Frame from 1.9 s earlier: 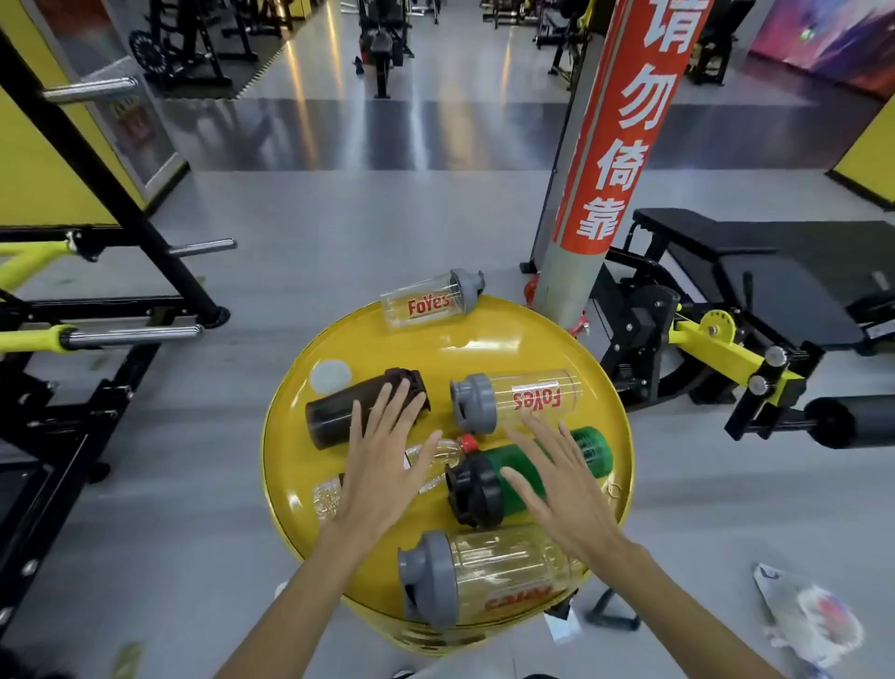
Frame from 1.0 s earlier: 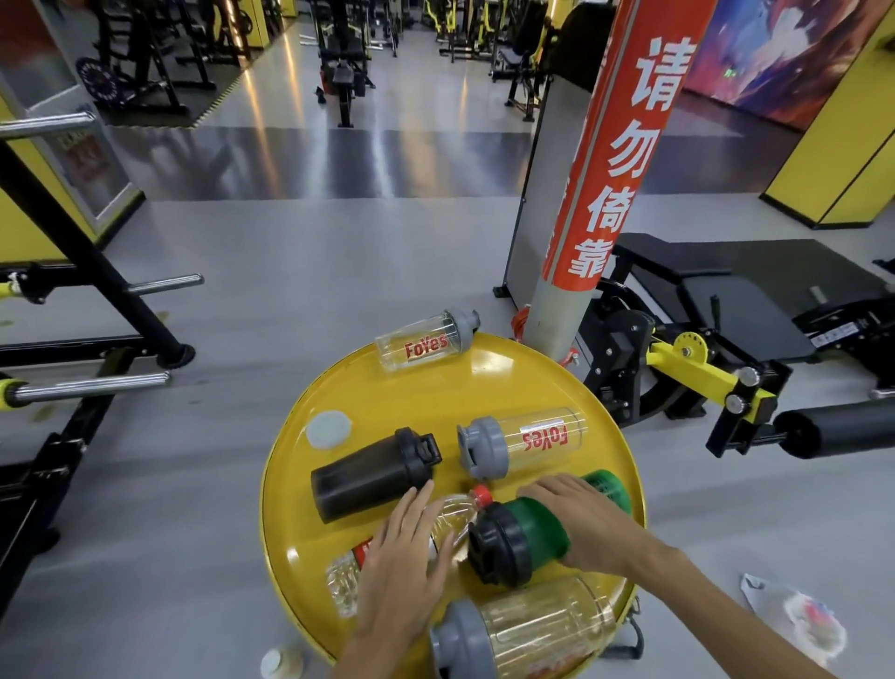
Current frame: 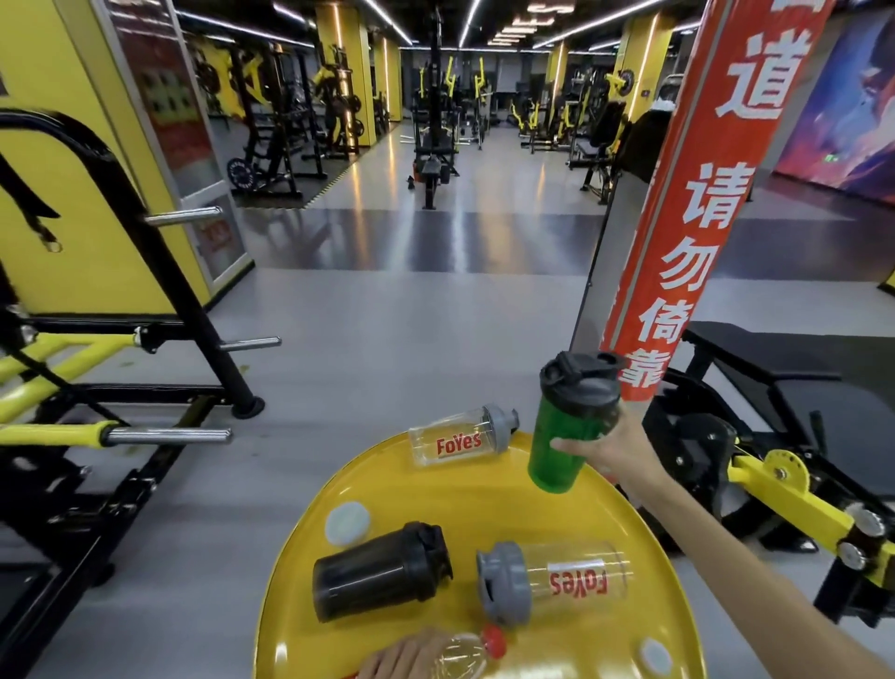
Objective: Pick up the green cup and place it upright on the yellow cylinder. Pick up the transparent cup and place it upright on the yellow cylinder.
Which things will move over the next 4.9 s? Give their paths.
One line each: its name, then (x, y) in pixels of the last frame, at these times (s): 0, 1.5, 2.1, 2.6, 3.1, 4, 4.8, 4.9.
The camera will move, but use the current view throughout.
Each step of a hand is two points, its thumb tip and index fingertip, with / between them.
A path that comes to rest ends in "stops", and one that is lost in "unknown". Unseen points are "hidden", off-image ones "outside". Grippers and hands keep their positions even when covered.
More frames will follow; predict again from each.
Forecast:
clear FoYes shaker with grey lid: (463, 437) (463, 437) (463, 437) (463, 437) (469, 435) (472, 472) (477, 431) (480, 432)

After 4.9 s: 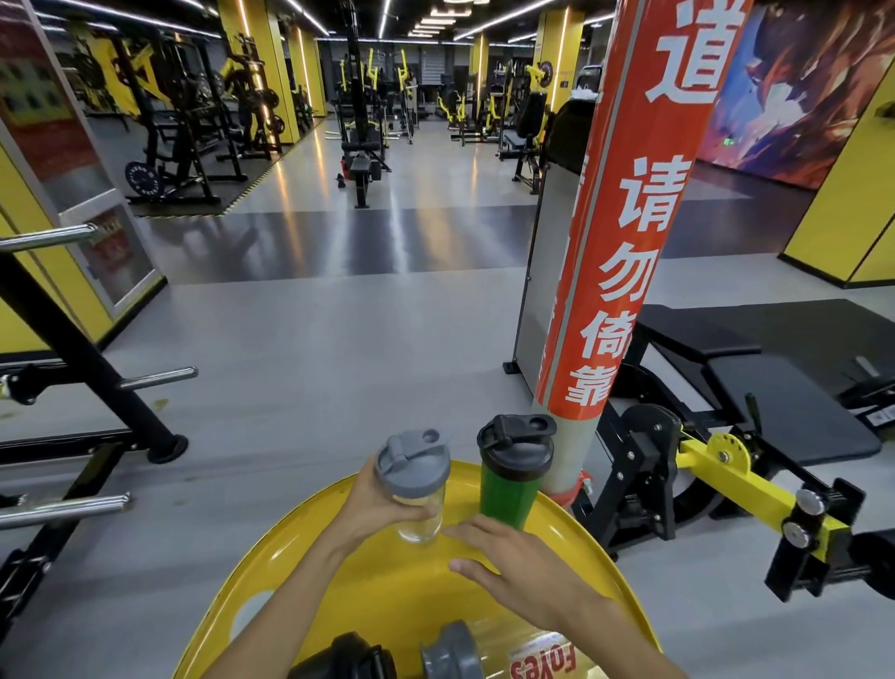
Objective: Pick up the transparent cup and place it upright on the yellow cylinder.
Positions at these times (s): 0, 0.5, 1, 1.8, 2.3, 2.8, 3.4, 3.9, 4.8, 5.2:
clear FoYes shaker with grey lid: (503, 655) (503, 655) (503, 655) (491, 628) (507, 555) (529, 553) (533, 553) (531, 551) (532, 544) (532, 544)
black shaker cup: (344, 662) (344, 662) (344, 662) outside outside outside outside outside (306, 595) (316, 516)
left hand: (432, 515)/(411, 456) (428, 526)/(413, 468) (416, 554)/(384, 480) (366, 646)/(372, 632) (367, 656)/(374, 645) (367, 651)/(373, 647) outside/(377, 647) outside/(343, 647) (314, 645)/(305, 549) (311, 556)/(309, 487)
right hand: (450, 557)/(439, 525) (457, 558)/(448, 523) (465, 585)/(451, 538) outside/(469, 578) (480, 606)/(507, 521) (504, 594)/(537, 521) (510, 596)/(538, 523) (507, 618)/(539, 540) (428, 599)/(430, 581) (415, 587)/(414, 570)

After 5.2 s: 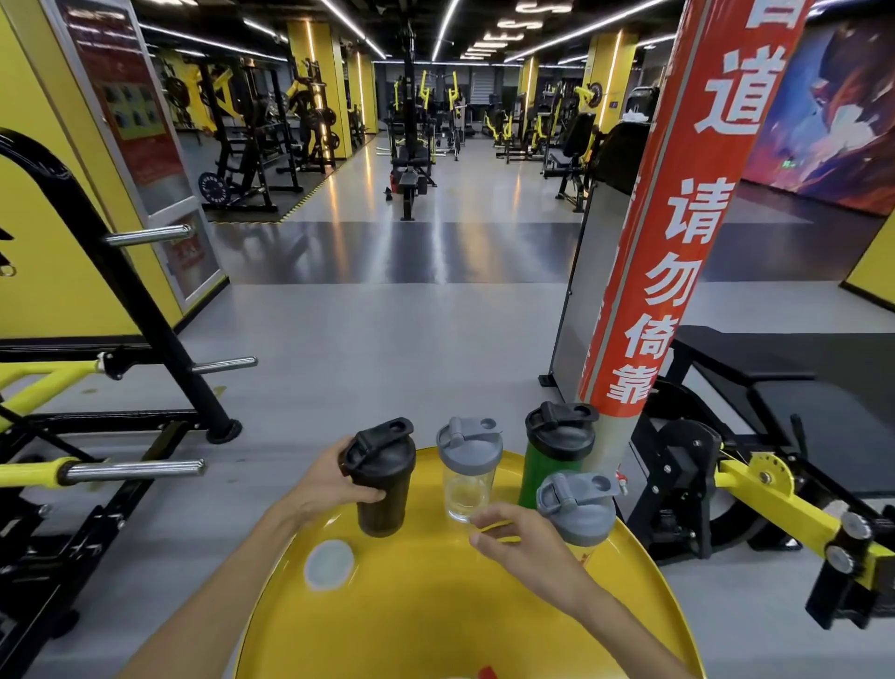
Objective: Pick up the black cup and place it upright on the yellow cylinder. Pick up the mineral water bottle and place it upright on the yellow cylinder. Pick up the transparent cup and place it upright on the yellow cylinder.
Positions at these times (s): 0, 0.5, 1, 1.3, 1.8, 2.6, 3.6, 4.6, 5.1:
black shaker cup: (380, 477) (386, 497) stops
mineral water bottle with red cap: (484, 673) (484, 673) (484, 673) (484, 673) outside (423, 671) (479, 544) stops
left hand: (380, 504)/(378, 450) (379, 526)/(385, 483) (355, 546)/(343, 475) (371, 596)/(368, 556) outside/(444, 661) (470, 664)/(451, 592) (514, 547)/(479, 498) outside/(419, 676) outside
right hand: (471, 534)/(469, 521) (475, 543)/(476, 526) (466, 579)/(466, 567) (468, 613)/(468, 600) outside/(477, 677) outside/(518, 666) outside outside outside/(426, 656)

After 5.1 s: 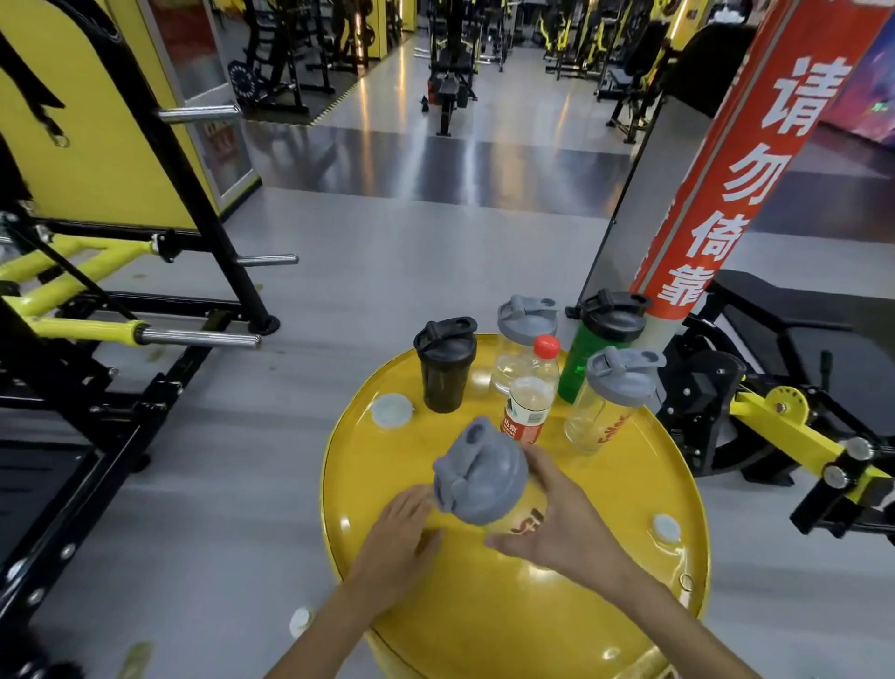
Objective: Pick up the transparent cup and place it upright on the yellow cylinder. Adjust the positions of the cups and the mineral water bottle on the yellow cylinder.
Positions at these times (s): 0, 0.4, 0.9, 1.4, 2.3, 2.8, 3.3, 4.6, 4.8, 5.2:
clear FoYes shaker with grey lid: (610, 399) (610, 399) (610, 399) (610, 399) (614, 396) (620, 391) (622, 392) (624, 375) stops
clear FoYes shaker with grey lid: (492, 487) (452, 405) (451, 405) (450, 403) (462, 402) stops
left hand: (442, 532)/(442, 500) (421, 533)/(410, 489) (420, 534)/(410, 502) (422, 474)/(406, 432) (496, 401)/(480, 349) stops
right hand: (484, 540)/(499, 449) (428, 431)/(464, 378) (432, 432)/(463, 380) (462, 467)/(496, 411) (599, 405)/(650, 368) (594, 400)/(647, 361) (600, 400)/(649, 365) (501, 382)/(536, 321) (511, 378)/(530, 343) (516, 373)/(534, 345)

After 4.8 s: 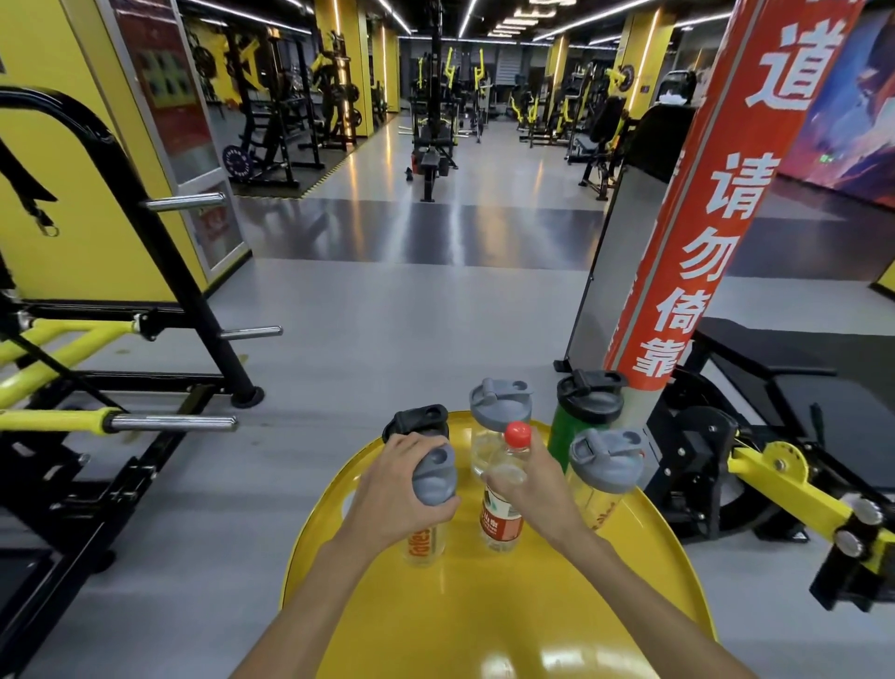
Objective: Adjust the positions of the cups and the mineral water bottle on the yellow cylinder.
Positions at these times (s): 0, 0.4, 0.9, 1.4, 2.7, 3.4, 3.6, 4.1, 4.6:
clear FoYes shaker with grey lid: (496, 420) (496, 420) (496, 420) (496, 420) (495, 427) (516, 421) (517, 421) (512, 429) (512, 429)
mineral water bottle with red cap: (505, 487) (512, 486) (531, 483) stops
right hand: (484, 476)/(501, 435) (488, 470)/(506, 437) (512, 473)/(531, 441) (502, 474)/(529, 432) (485, 434)/(477, 386) (510, 434)/(498, 387) (512, 434)/(500, 386) (470, 427)/(456, 366) (426, 440)/(395, 416)

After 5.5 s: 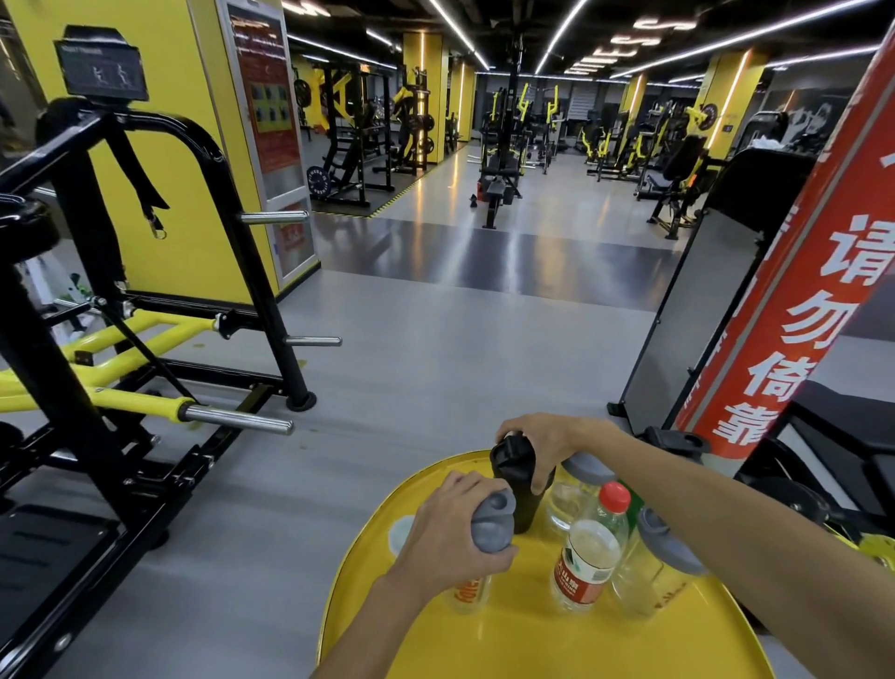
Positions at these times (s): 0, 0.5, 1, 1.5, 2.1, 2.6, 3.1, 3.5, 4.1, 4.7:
clear FoYes shaker with grey lid: (576, 487) (576, 487) (576, 487) (600, 481) (609, 470) (596, 467) stops
black shaker cup: (517, 480) (519, 481) (536, 464) stops
clear FoYes shaker with grey lid: (481, 547) (481, 548) (483, 549) (528, 518) (555, 546) (549, 547) stops
left hand: (520, 553)/(512, 491) (520, 552)/(511, 490) (525, 566)/(512, 488) (540, 533)/(549, 464) (571, 566)/(581, 493) (570, 566)/(572, 492) stops
right hand: (535, 493)/(501, 443) (540, 490)/(503, 444) (529, 474)/(504, 410) (561, 483)/(550, 441) (608, 455)/(604, 435) (654, 528)/(633, 473) (691, 574)/(647, 498) (675, 577)/(634, 493) (656, 569)/(622, 471) (601, 556)/(591, 503)

